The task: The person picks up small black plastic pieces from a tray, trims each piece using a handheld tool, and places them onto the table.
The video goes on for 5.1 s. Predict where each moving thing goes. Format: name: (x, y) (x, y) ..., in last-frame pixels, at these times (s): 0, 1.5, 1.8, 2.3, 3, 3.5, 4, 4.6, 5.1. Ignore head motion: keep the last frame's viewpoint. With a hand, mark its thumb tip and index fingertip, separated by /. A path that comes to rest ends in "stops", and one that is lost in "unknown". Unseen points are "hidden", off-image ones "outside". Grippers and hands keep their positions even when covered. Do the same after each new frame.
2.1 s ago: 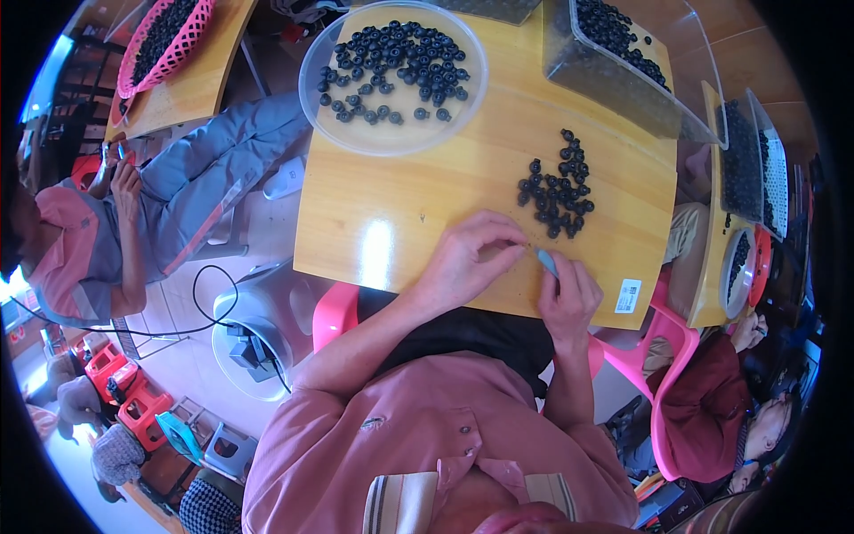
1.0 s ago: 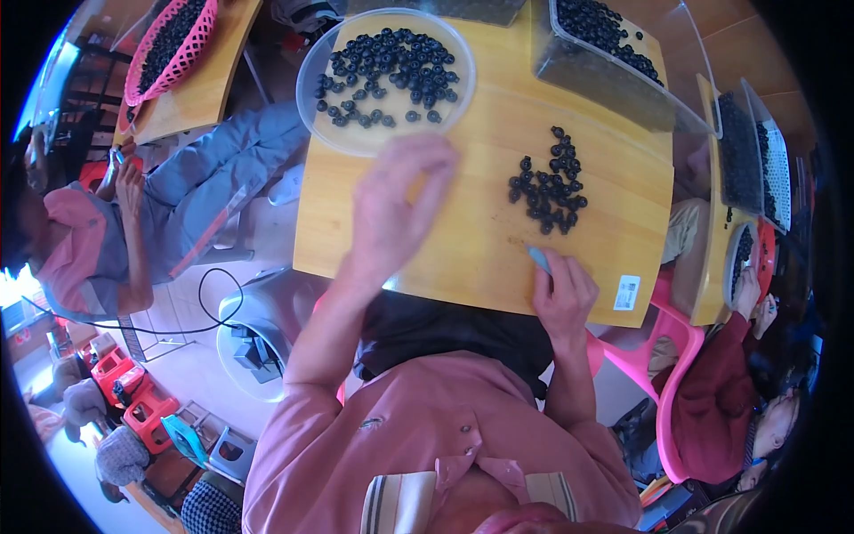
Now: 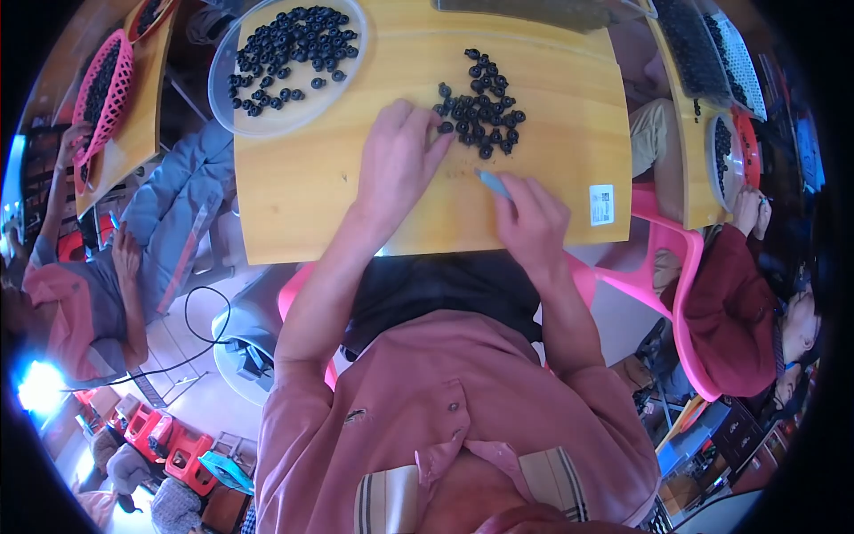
light blue trimming tool: (494, 184) (505, 183) (513, 177) (511, 191) (495, 189) (513, 181) (486, 185) (480, 180) (490, 165)
small black plastic piece: (446, 128) (442, 131) (455, 157) (472, 189) (459, 182) (454, 177) (461, 177) stops
left hand: (445, 137)/(431, 122) (448, 144)/(441, 126) (461, 170)/(456, 150) (474, 201)/(477, 180) (462, 195)/(469, 177) (459, 185)/(462, 167) (460, 180)/(461, 157) (462, 173)/(460, 148) (464, 175)/(455, 140)
right hand: (503, 188)/(501, 178) (506, 183)/(505, 173) (507, 178)/(507, 166) (494, 193)/(494, 178) (482, 195)/(484, 180) (512, 185)/(515, 174) (499, 192)/(499, 178) (494, 187)/(495, 177) (503, 177)/(503, 165)

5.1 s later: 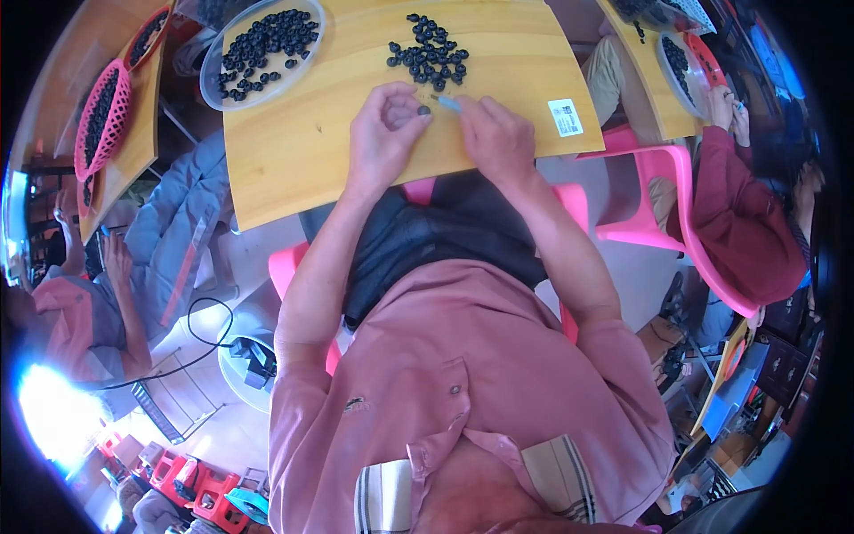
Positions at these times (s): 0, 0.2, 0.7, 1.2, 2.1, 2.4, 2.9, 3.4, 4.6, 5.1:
small black plastic piece: (423, 111) (423, 109) (423, 109) (417, 109) (418, 107) (421, 110) (422, 110) (402, 101) hidden hidden
small black plastic piece: (392, 61) (392, 61) (392, 61) (392, 61) (392, 61) (392, 61) (392, 61) (392, 61) (399, 91) (412, 109)
left hand: (427, 117)/(413, 88) (427, 118)/(413, 88) (424, 117)/(422, 104) (427, 115)/(418, 106) (423, 112)/(416, 97) (426, 115)/(418, 98) (426, 115)/(415, 94) (401, 100)/(397, 89) (400, 97)/(391, 89) (417, 116)/(411, 99)

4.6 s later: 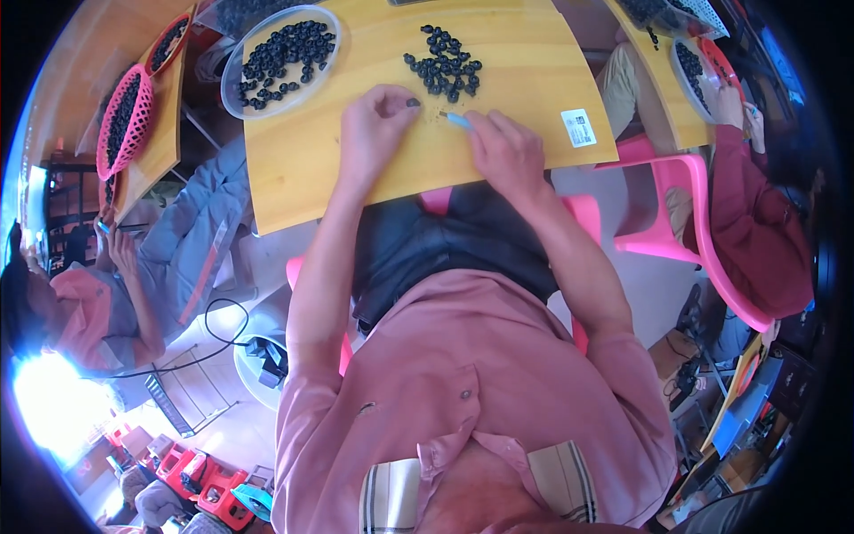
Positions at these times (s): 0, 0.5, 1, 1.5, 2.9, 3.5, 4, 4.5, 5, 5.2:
small black plastic piece: (412, 103) (424, 121) (430, 124) (431, 126) (421, 125) (423, 121) (428, 125) (426, 123) (307, 60) hidden
left hand: (414, 110)/(405, 102) (430, 128)/(424, 111) (435, 129)/(428, 110) (436, 132)/(424, 110) (433, 131)/(422, 123) (429, 127)/(425, 113) (433, 131)/(427, 112) (431, 127)/(421, 105) (311, 67)/(303, 56) (343, 55)/(351, 32)

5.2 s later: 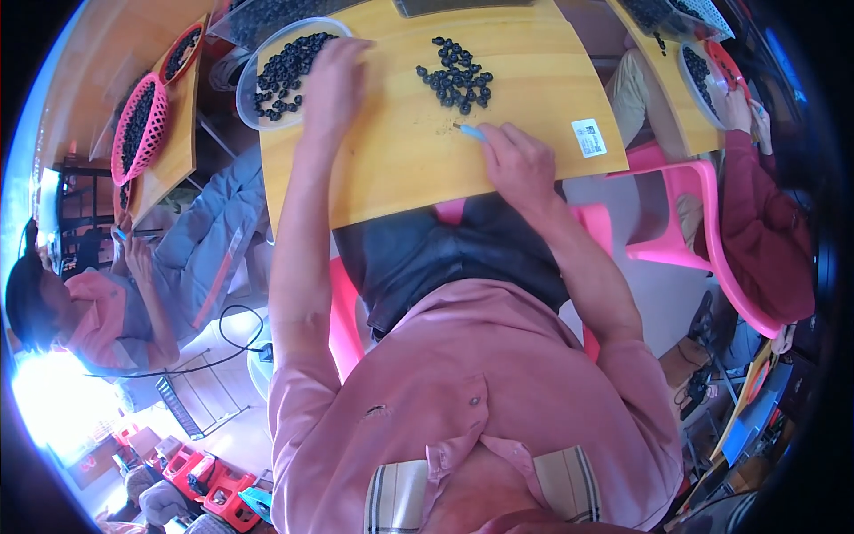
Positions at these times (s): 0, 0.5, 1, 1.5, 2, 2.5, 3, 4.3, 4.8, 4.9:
light blue trimming tool: (472, 132) (471, 133) (474, 132) (469, 141) (462, 144) (461, 146) (469, 134) (470, 137) (462, 146) (461, 146)
small black plastic piece: (422, 71) (413, 71) (431, 137) (439, 138) (443, 142) (442, 141) (443, 144) (437, 138) (442, 141) (443, 142)
left hand: (360, 65)/(367, 42) (418, 76)/(417, 65) (438, 144)/(432, 135) (445, 144)/(437, 129) stops

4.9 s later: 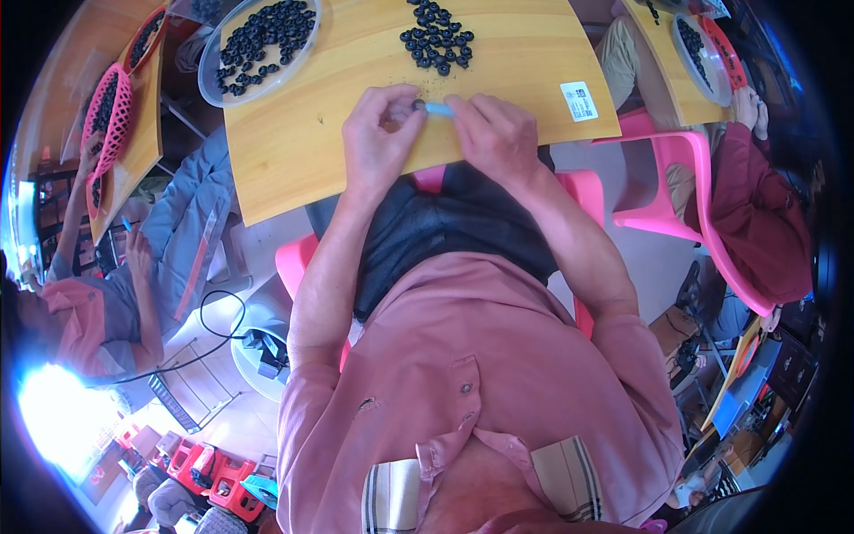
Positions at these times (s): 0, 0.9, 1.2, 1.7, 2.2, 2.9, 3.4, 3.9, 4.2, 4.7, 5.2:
light blue trimming tool: (439, 109) (457, 94) (460, 91) (461, 92) (460, 92) (445, 103) (438, 109) (448, 94) (452, 96) (461, 91) (459, 92)
small black plastic piece: (419, 105) (302, 49) hidden hidden hidden hidden hidden hidden hidden hidden hidden
small black plastic piece: (423, 63) (423, 63) (423, 63) (421, 66) (400, 69) (413, 102) (418, 104) (413, 105) hidden hidden hidden
left hand: (420, 110)/(414, 90) (309, 58)/(301, 47) (372, 51)/(371, 33) (422, 71)/(417, 57) (403, 75)/(396, 63) (418, 109)/(410, 96) (421, 113)/(409, 90) (417, 110)/(404, 92) (336, 75)/(331, 63) (416, 61)/(401, 50) (408, 73)/(398, 60)
right hand: (461, 115)/(451, 100) (471, 102)/(468, 92) (470, 99)/(469, 90) (469, 97)/(469, 90) (468, 99)/(469, 91) (461, 110)/(459, 99) (456, 110)/(461, 112) (467, 103)/(465, 95) stops

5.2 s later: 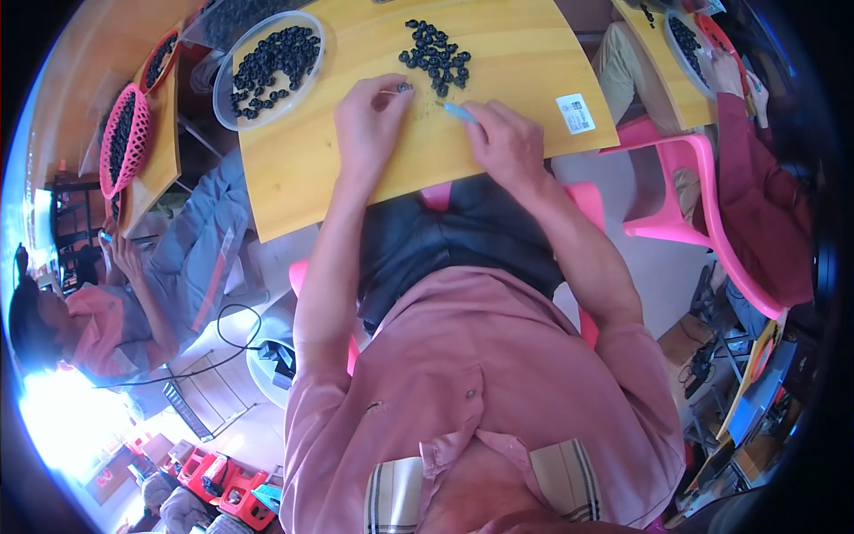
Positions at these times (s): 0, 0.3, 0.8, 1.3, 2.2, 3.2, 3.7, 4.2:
light blue trimming tool: (458, 112) (456, 114) (442, 125) (439, 126) (445, 118) (447, 119) (442, 125) (441, 128)
small black plastic piece: (403, 88) (405, 118) (415, 123) (419, 125) (414, 123) (410, 122) (412, 124) (420, 127)
left hand: (409, 95)/(399, 84) (416, 122)/(412, 108) (424, 127)/(414, 109) stops
right hand: (467, 118)/(468, 112) (465, 122)/(464, 112) (460, 129)/(458, 120) (457, 130)/(455, 122) (462, 123)/(460, 115) (461, 126)/(458, 115) (460, 130)/(455, 120) (460, 132)/(451, 120)

